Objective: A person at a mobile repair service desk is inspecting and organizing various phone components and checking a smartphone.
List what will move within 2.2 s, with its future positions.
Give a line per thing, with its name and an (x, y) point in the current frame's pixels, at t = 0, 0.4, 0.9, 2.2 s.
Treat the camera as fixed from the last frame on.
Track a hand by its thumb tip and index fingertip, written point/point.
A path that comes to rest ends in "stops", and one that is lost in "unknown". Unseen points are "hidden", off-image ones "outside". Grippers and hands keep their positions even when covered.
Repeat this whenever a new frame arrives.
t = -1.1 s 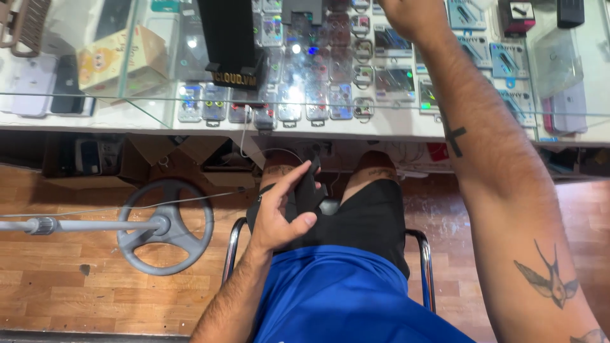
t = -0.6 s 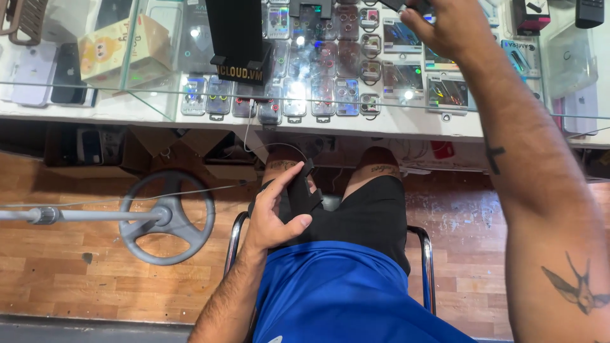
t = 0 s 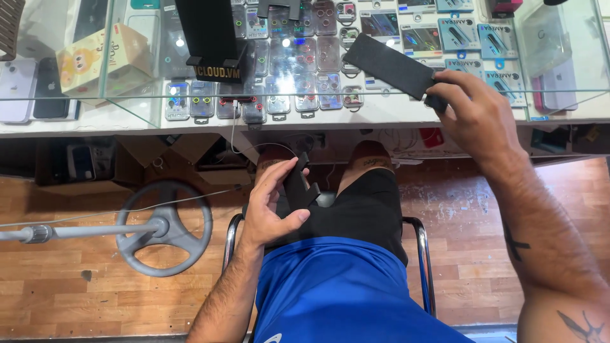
small black notched stand support: (299, 184) (311, 188) (297, 222) hidden
black phone stand plate with gold lettering: (393, 69) (372, 95) (299, 184) (299, 208)
left hand: (308, 211)/(296, 161) (317, 215)/(304, 165) (320, 223)/(312, 200) (322, 233)/(320, 190)
right hand: (437, 98)/(434, 87) (408, 136)/(419, 117) (357, 188)/(349, 163) (344, 205)/(339, 186)

